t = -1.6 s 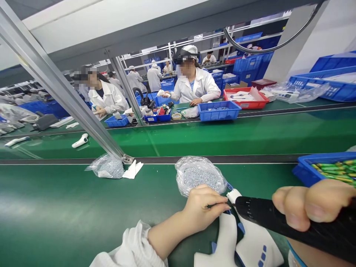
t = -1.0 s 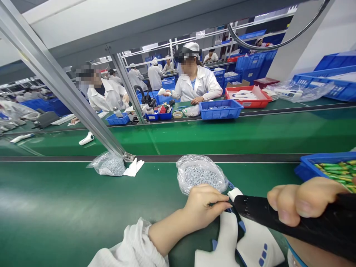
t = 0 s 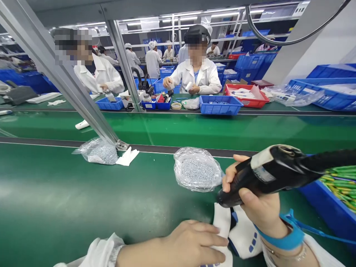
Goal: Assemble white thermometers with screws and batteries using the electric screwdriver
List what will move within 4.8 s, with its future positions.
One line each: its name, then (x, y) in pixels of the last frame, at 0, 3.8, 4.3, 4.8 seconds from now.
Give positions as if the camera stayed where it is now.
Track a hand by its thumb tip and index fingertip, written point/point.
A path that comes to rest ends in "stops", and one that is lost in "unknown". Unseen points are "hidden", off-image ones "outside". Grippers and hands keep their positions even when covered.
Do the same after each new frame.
black electric screwdriver: (264, 174) (287, 210) stops
white thermometer with blue trim: (221, 236) hidden hidden (215, 190)
green batteries: hidden hidden (339, 182) (299, 171)
right hand: (242, 187)/(238, 158) (314, 182)/(313, 179) (322, 180)/(322, 180) (309, 164)/(297, 164)

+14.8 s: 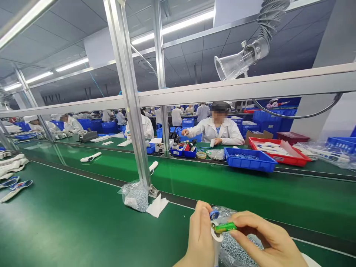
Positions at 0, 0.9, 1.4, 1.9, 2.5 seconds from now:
white thermometer with blue trim: (216, 245) (233, 251) (232, 249) (228, 256) (277, 192)
left hand: (201, 203)/(211, 217) (220, 221)/(230, 224) (220, 219)/(232, 230) (213, 212)/(224, 212) (260, 246)/(262, 254)

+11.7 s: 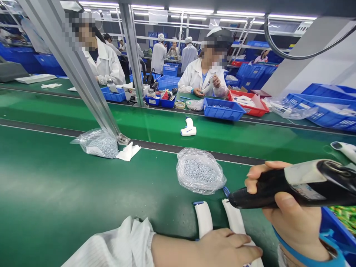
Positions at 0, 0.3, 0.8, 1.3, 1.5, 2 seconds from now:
black electric screwdriver: (292, 187) (279, 187) (280, 182) (332, 195) (347, 202) (350, 210)
white thermometer with blue trim: (240, 236) (240, 236) (241, 233) (254, 246) stops
left hand: outside outside outside (243, 236)/(239, 230) (206, 173)/(206, 174) (218, 177)/(215, 179)
right hand: (275, 188)/(268, 166) (263, 192)/(257, 168) (258, 187)/(258, 170) (345, 197)/(322, 169) outside unknown

